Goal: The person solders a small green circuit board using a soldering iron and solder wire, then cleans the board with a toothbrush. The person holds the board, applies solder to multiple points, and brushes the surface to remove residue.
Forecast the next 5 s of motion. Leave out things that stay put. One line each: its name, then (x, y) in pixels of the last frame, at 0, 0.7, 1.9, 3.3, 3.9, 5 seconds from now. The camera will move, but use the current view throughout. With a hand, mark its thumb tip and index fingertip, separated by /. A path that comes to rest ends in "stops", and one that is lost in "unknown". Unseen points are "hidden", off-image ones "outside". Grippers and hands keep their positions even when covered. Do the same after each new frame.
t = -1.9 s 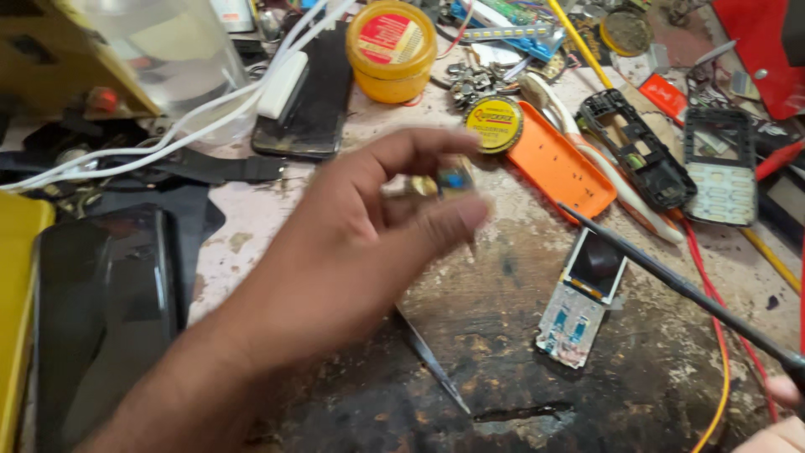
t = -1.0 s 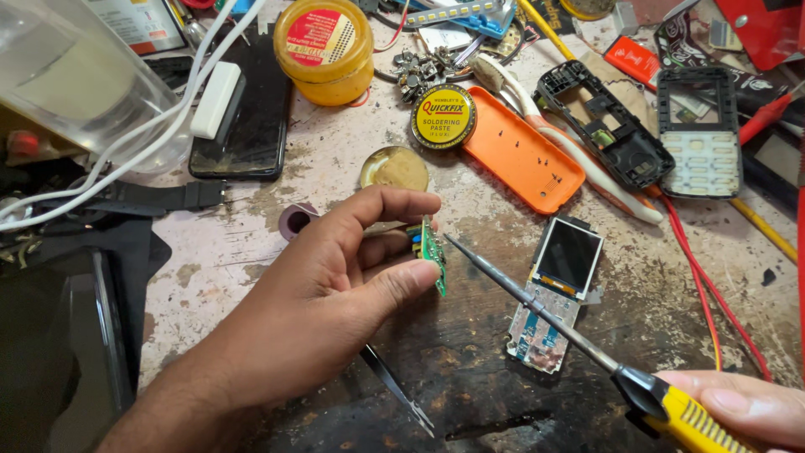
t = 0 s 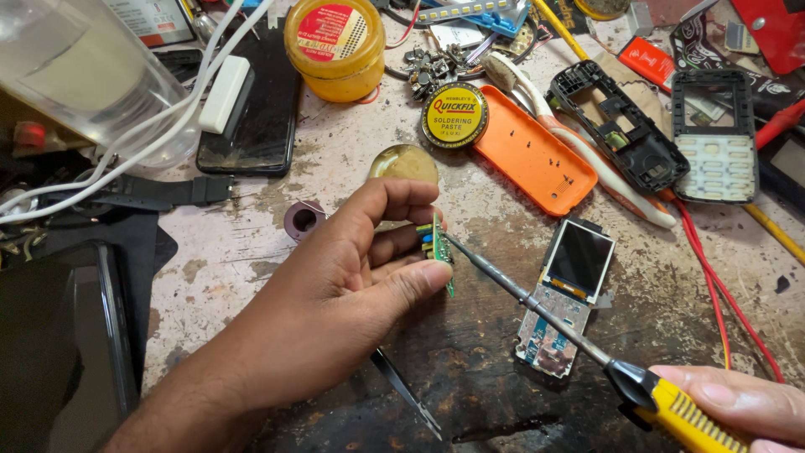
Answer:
yellow-handled soldering iron: (602, 359) (604, 361) (638, 356) (619, 383) (607, 385) (601, 390)
left hand: (442, 276)/(441, 202) (441, 273)/(439, 200) (429, 242)/(444, 204) (433, 249)/(448, 209) (432, 246)/(447, 207) (432, 242)/(448, 210)
right hand: (783, 450)/(717, 401) (777, 447)/(710, 394) (737, 409)/(685, 394) (725, 407)/(666, 397) (712, 417)/(663, 407) (698, 425)/(663, 408)

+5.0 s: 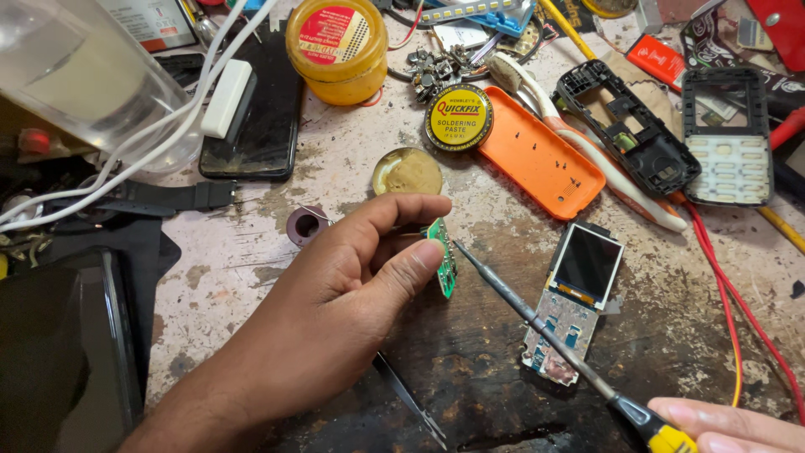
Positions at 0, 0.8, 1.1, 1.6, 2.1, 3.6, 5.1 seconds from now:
yellow-handled soldering iron: (609, 393) (577, 372) (571, 370) (575, 371) (579, 370) (573, 371) (579, 377)
left hand: (435, 249)/(451, 215) (437, 249)/(450, 213) (441, 244)/(451, 212) (441, 246)/(451, 211) (442, 246)/(453, 209) (447, 287)/(442, 200) (454, 301)/(441, 204)
right hand: (708, 430)/(672, 411) outside/(669, 428) outside/(666, 417) outside/(661, 413) outside/(663, 416) outside/(660, 419) outside/(674, 427)

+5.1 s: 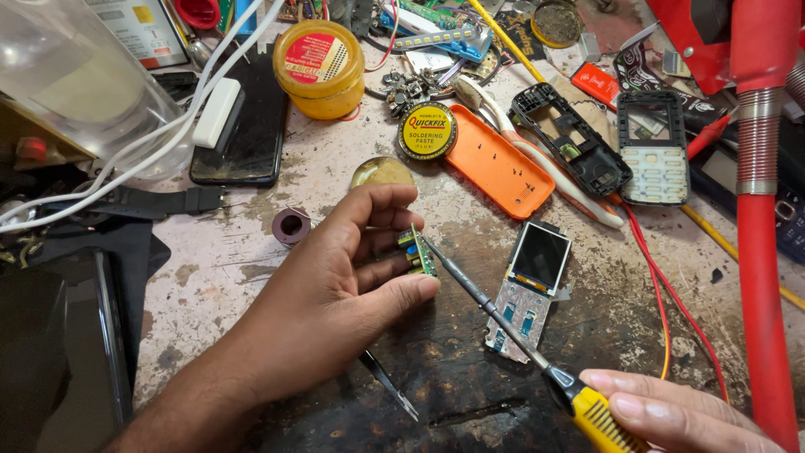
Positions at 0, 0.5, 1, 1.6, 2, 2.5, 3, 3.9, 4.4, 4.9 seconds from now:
small green circuit board: (421, 253) (423, 248) (408, 246) (410, 249) (416, 251) (428, 235) (423, 243) (423, 248) (421, 246) (424, 235)
yellow-handled soldering iron: (545, 365) (590, 352) (693, 345) (698, 344) (680, 369) (653, 356) (617, 349) (610, 342) (620, 328) (602, 365)
left hand: (426, 289)/(414, 205) (412, 256)/(417, 211) (376, 205)/(437, 213) (373, 203)/(442, 216) (392, 220)/(448, 220) (425, 253)/(445, 222) (424, 264)/(443, 232) (424, 267)/(444, 236) (418, 265)/(441, 237) (420, 249)/(436, 234)
right hand: outside/(626, 402) (737, 431)/(680, 382) (722, 387)/(668, 359) (724, 387)/(668, 360) (721, 389)/(666, 362) (718, 389)/(663, 363) (721, 390)/(665, 363) (736, 408)/(675, 369) (729, 420)/(670, 373) (712, 407)/(655, 383)

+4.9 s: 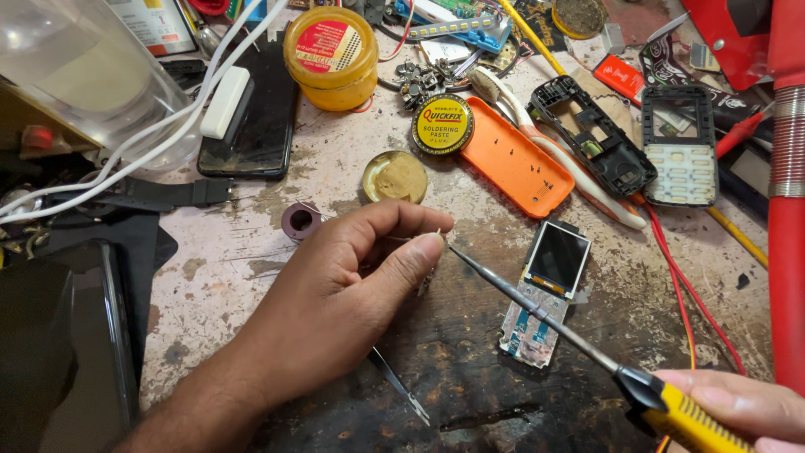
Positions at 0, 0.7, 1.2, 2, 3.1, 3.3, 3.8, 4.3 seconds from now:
small green circuit board: (439, 234) (442, 236) (440, 232) (427, 244) (446, 269) stops
yellow-handled soldering iron: (613, 367) (585, 375) (573, 379) (616, 364) (615, 362) (616, 362) (611, 365) (580, 391)
left hand: (435, 249)/(450, 234) (438, 252)/(450, 234) (435, 251)/(446, 234) (432, 272)/(449, 225) (446, 296)/(453, 215) stops
right hand: (726, 414)/(666, 387) outside/(683, 413) outside/(661, 426) outside/(696, 412) (718, 420)/(672, 395) (719, 418)/(671, 394) (717, 426)/(667, 400) outside/(658, 427)

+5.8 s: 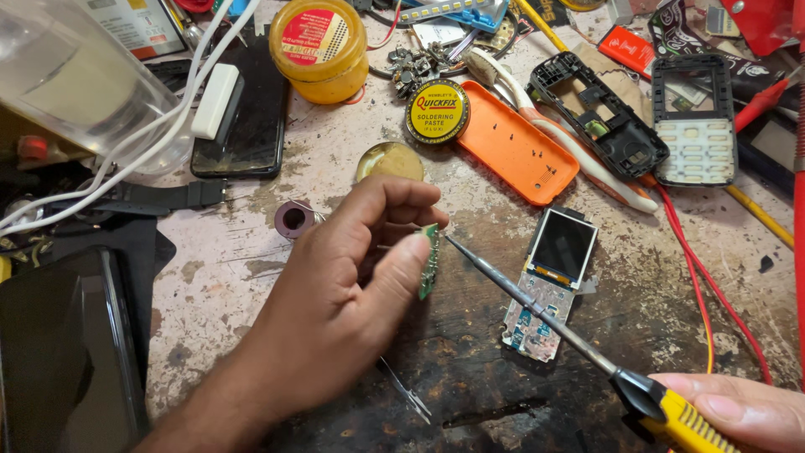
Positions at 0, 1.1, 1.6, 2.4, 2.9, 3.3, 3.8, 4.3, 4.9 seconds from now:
small green circuit board: (430, 260) (432, 238) (432, 243) (430, 250) (431, 251) (432, 250) (431, 250) (428, 248) (438, 241)
yellow-handled soldering iron: (611, 370) (621, 365) (633, 353) (629, 348) (628, 349) (628, 349) (625, 348) (662, 332) (637, 345)
left hand: (418, 245)/(433, 204) (430, 254)/(431, 199) (436, 264)/(430, 197) (436, 272)/(429, 196) (438, 271)/(430, 196) (440, 271)/(431, 197) (436, 273)/(428, 195) (409, 227)/(438, 193) (436, 272)/(416, 184)
right hand: (711, 402)/(652, 395) (752, 394)/(685, 371) (801, 412)/(722, 353) (789, 413)/(723, 351) (786, 413)/(724, 353) (786, 415)/(725, 355) (780, 416)/(722, 360) (737, 382)/(685, 362) (711, 381)/(670, 373)

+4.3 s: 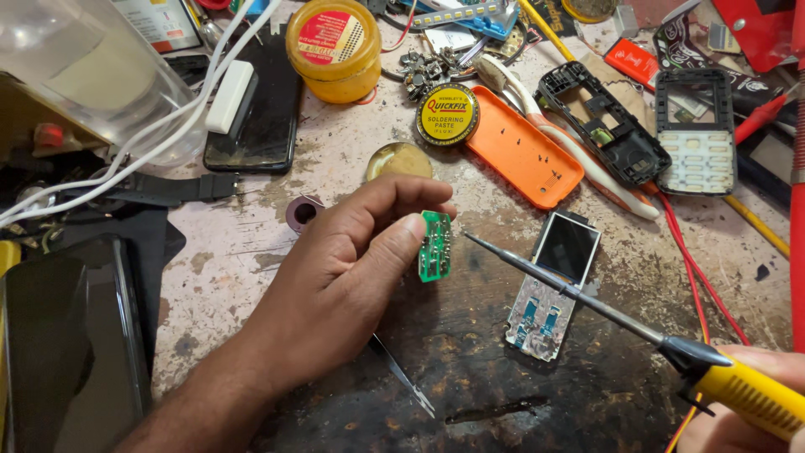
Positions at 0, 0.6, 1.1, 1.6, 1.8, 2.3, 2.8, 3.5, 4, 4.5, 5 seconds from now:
yellow-handled soldering iron: (658, 340) (633, 352) (590, 359) (582, 361) (580, 362) (582, 362) (576, 361) (572, 360) (592, 362) (655, 359) (663, 375)
left hand: (418, 226)/(446, 194) (442, 270)/(425, 184) (447, 279)/(421, 174) (448, 279)/(421, 174) (449, 279)/(422, 175) (448, 278)/(420, 172) (448, 279)/(420, 172) (448, 279)/(421, 172) (447, 277)/(421, 169) (410, 261)/(418, 153) (406, 265)/(420, 152)
right hand: (731, 390)/(680, 370) (705, 389)/(665, 381) outside/(686, 402) (702, 410)/(661, 392) (685, 397)/(651, 394) (690, 399)/(656, 392) (695, 410)/(655, 387) (674, 392)/(640, 388) (679, 391)/(643, 384) (717, 390)/(669, 382) (712, 392)/(668, 387)

